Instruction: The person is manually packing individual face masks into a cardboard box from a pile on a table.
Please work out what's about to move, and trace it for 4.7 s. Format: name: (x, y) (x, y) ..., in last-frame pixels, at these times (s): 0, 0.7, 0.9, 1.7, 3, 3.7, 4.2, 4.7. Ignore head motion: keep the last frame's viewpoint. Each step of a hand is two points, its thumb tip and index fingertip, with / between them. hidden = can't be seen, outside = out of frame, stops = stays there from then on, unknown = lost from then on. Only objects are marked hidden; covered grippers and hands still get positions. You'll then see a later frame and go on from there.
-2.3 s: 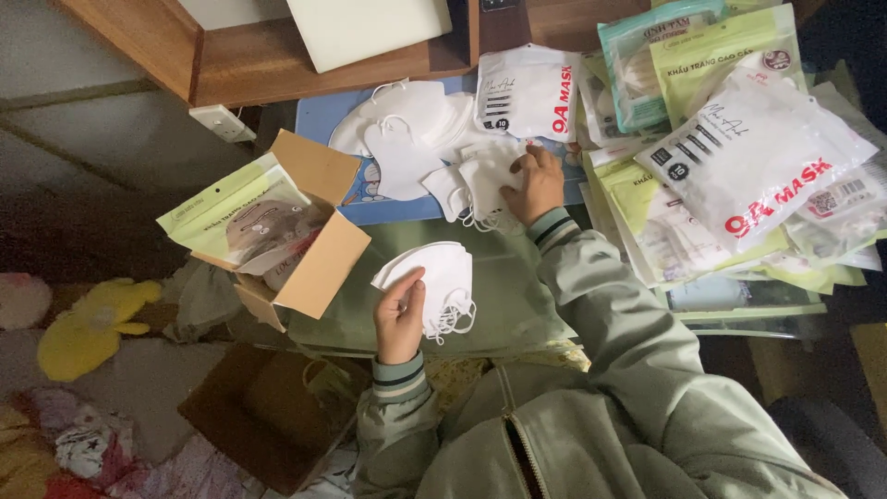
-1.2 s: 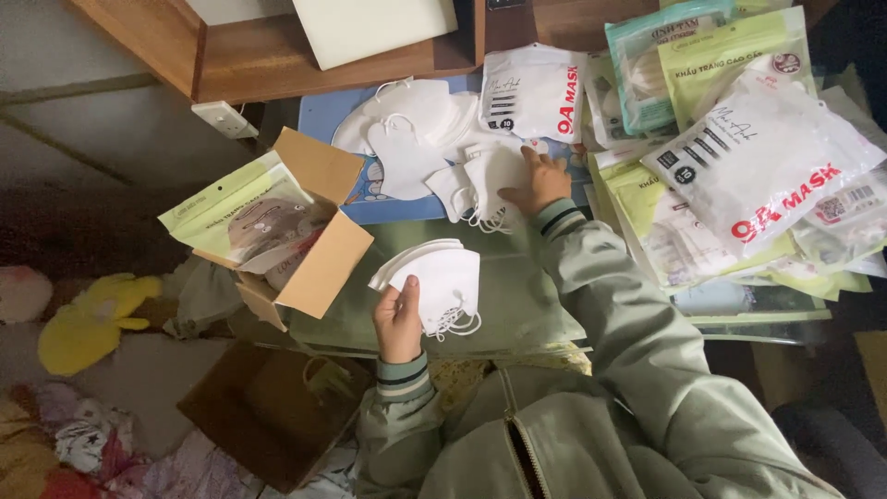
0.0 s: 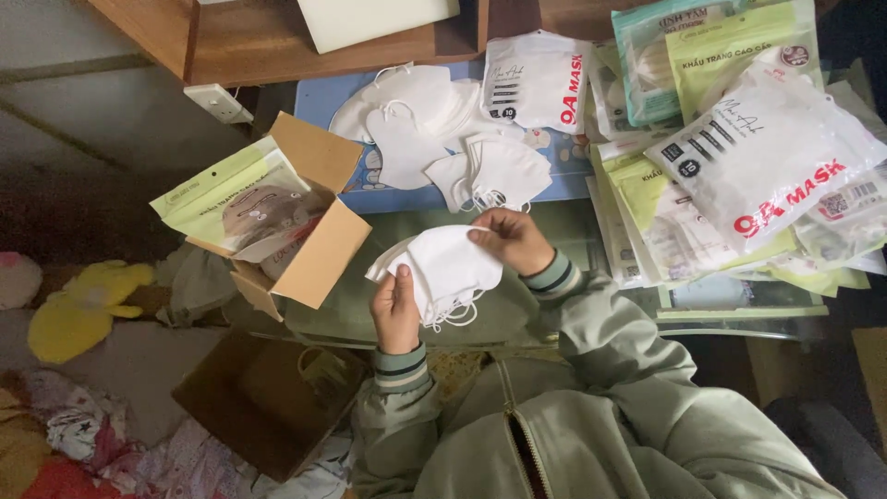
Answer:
white face mask: (510, 172) (510, 172) (508, 170) (477, 224) hidden hidden hidden hidden
white face mask: hidden hidden hidden (507, 163) (507, 163) (501, 166) (495, 167) (454, 269)
right hand: (466, 233)/(466, 229) (509, 190)/(532, 152) (509, 191)/(540, 144) (480, 235)/(485, 192) (507, 171)/(538, 132) (518, 170)/(526, 152) (521, 156)/(524, 159) (457, 251)/(460, 251)

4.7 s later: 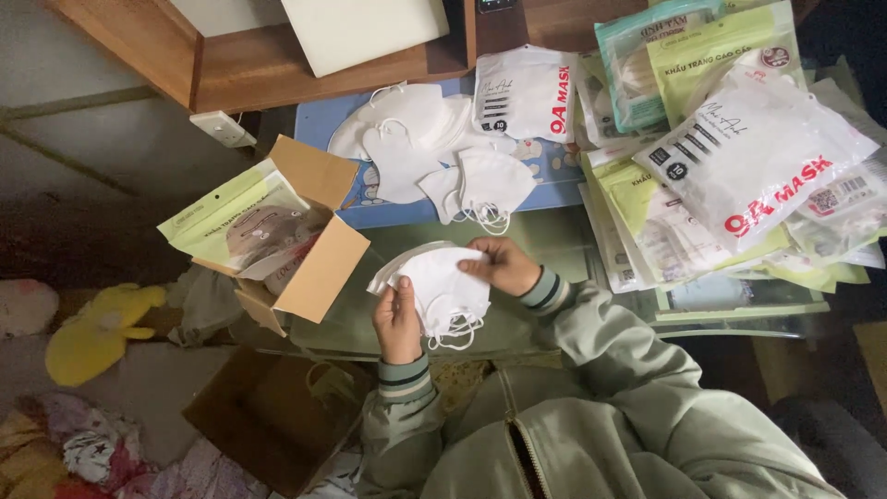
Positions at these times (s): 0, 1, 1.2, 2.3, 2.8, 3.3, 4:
stack of white face masks: (427, 284) (446, 282) (448, 286) (452, 285) (449, 271) (449, 271) (459, 292)
left hand: (406, 281)/(404, 273) (398, 282)/(409, 267) (402, 285)/(409, 267) (409, 302)/(410, 269) (409, 293)/(418, 266) (407, 293)/(421, 280) (449, 298)/(391, 248)
right hand: (456, 263)/(459, 264) (456, 300)/(459, 265) (454, 295)/(459, 271) (459, 289)/(462, 269) (459, 286)/(458, 253) (465, 292)/(453, 255) (476, 307)/(457, 265)

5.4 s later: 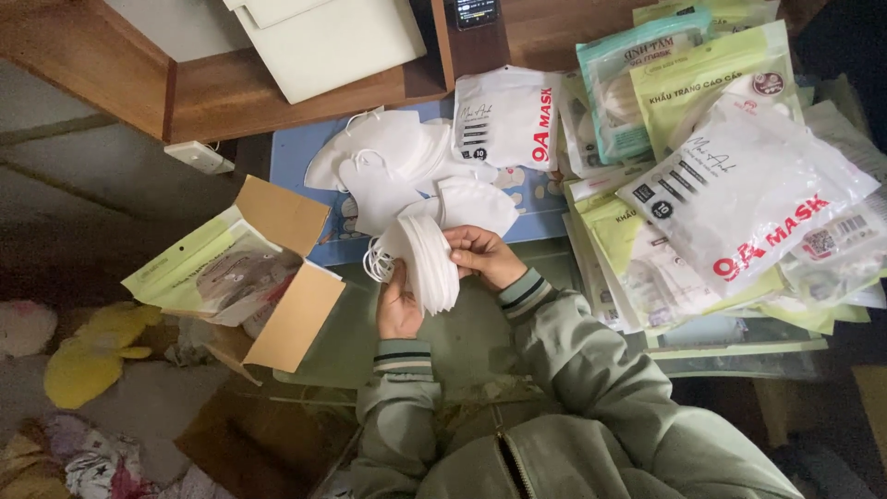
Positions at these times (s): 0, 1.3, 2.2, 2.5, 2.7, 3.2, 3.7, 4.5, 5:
stack of white face masks: (424, 259) (422, 258) (400, 249) (410, 247) (418, 254) (411, 288) (422, 306) (445, 329) (418, 305)
left hand: (401, 252)/(409, 244) (399, 252)/(411, 237) (404, 257)/(401, 243) (416, 259)/(393, 240) (432, 264)/(369, 248) (413, 294)/(370, 276) (415, 313)/(387, 289) (435, 326)/(383, 286) (400, 309)/(395, 296)
right hand: (451, 254)/(440, 233) (454, 242)/(444, 232) (474, 222)/(480, 213) (489, 209)/(495, 190) (480, 226)/(501, 182) (452, 312)/(420, 260) (451, 337)/(432, 301) (454, 317)/(451, 298) (479, 220)/(497, 176)

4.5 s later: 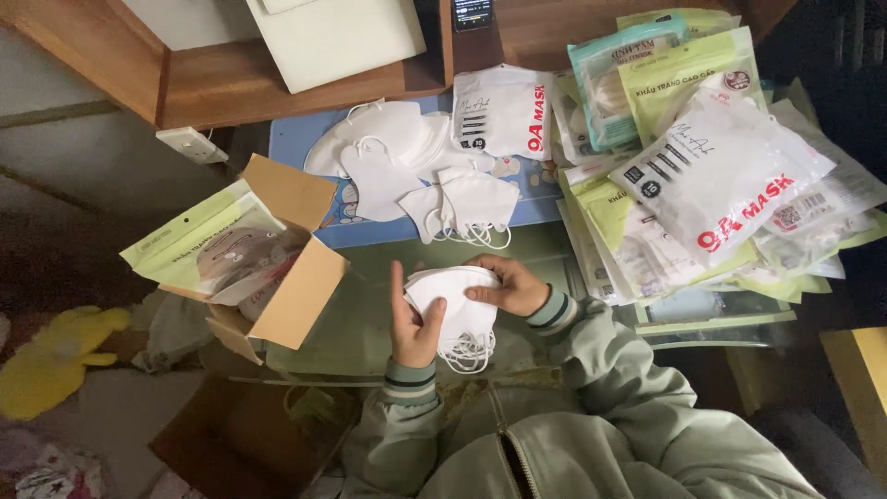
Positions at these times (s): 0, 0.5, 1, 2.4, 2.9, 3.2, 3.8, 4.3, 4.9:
stack of white face masks: (453, 306) (423, 287) stops
white face mask: hidden hidden hidden (474, 202) (471, 203) (473, 200) (440, 283) (436, 287) hidden
left hand: (443, 303)/(392, 265) (406, 291)/(401, 278) (404, 288)/(402, 277) (402, 282)/(402, 283) (394, 283)/(402, 281) (393, 285)/(399, 283) (390, 284)/(393, 282) (393, 290)/(397, 285) (384, 291)/(388, 287)
right hand: (462, 293)/(458, 277) (478, 209)/(495, 168) (497, 206)/(504, 187) (486, 212)/(502, 180) (492, 207)/(493, 192) (494, 198)/(494, 191) (447, 252)/(448, 249) (441, 263)/(442, 262) (458, 226)/(461, 227)

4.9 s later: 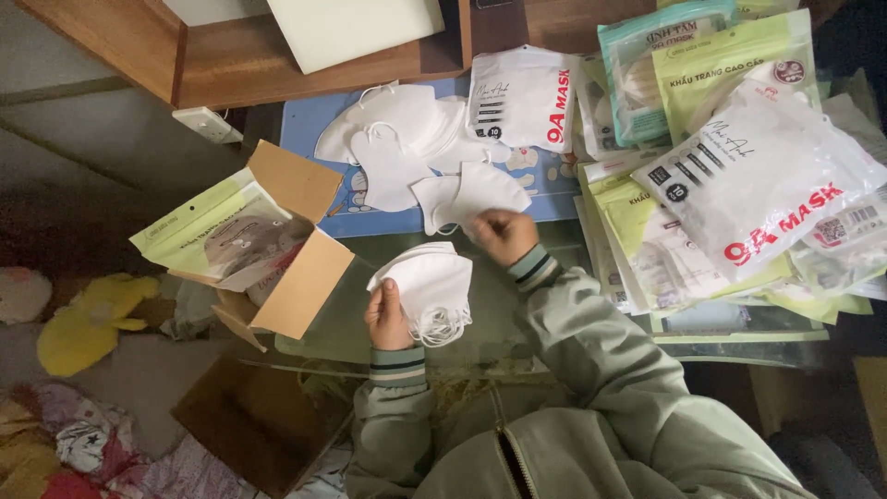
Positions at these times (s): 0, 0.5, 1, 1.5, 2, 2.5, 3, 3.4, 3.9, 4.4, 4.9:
stack of white face masks: (428, 286) (431, 284) (431, 285) (430, 285) (430, 287) (433, 291) (435, 290) (439, 287) (439, 282) (445, 278) (442, 267)
white face mask: (491, 191) (489, 193) (492, 188) (491, 199) (448, 286) (446, 291) hidden hidden hidden hidden hidden
white face mask: (437, 201) (437, 201) (437, 201) (437, 201) (437, 201) (437, 201) (437, 201) (437, 201) (455, 201) (499, 183) (499, 279)
left hand: (389, 283)/(395, 279) (394, 280)/(401, 277) (398, 282)/(404, 279) (395, 284)/(398, 278) (395, 287)/(399, 281) (398, 284)/(406, 277) (400, 288)/(399, 283) (406, 282)/(404, 276) (405, 281)/(402, 275) (412, 272)/(409, 269) (424, 259)/(424, 251)
right hand: (469, 220)/(472, 220) (500, 207)/(522, 166) (509, 195)/(517, 186) (503, 197)/(502, 194) (445, 267)/(455, 274) (440, 274)/(449, 280) (448, 236)/(451, 243) (463, 206)/(479, 170) (464, 202)/(480, 163) (510, 169)/(522, 160) (502, 223)/(507, 226)

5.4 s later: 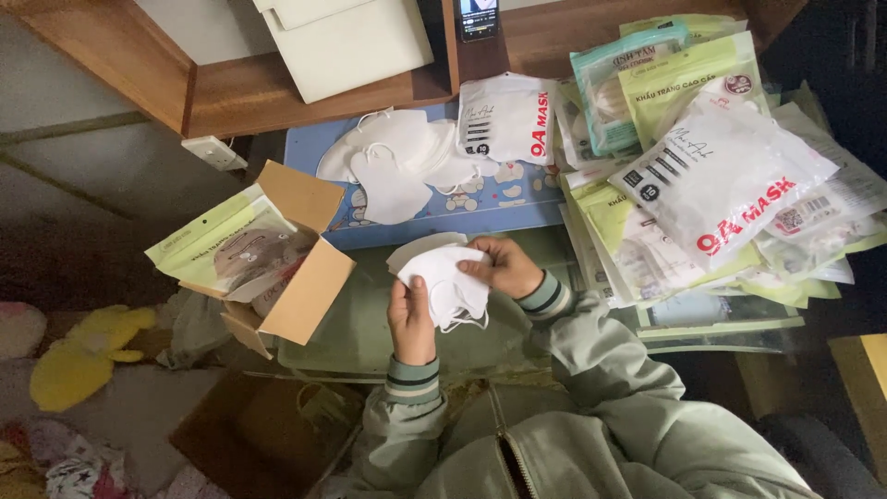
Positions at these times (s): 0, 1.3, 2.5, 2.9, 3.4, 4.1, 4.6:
stack of white face masks: (437, 277) (375, 304) (413, 301) (422, 300) (434, 299) stops
small bunch of white face masks: hidden (451, 231) (464, 210) stops
white face mask: hidden hidden (467, 203) (438, 289) hidden hidden hidden
white face mask: hidden hidden hidden (469, 206) (469, 206) (464, 209) (439, 274)
left hand: (424, 275)/(423, 266) (350, 306)/(344, 291) (396, 295)/(395, 282) (402, 292)/(403, 290) (406, 290)/(404, 288) (402, 292)/(404, 289) (396, 287)/(405, 285)
right hand: (459, 264)/(462, 262) (454, 231)/(458, 190) (479, 184)/(484, 176) (442, 264)/(442, 257) (473, 211)/(486, 176) (477, 197)/(479, 183) (445, 258)/(446, 247)

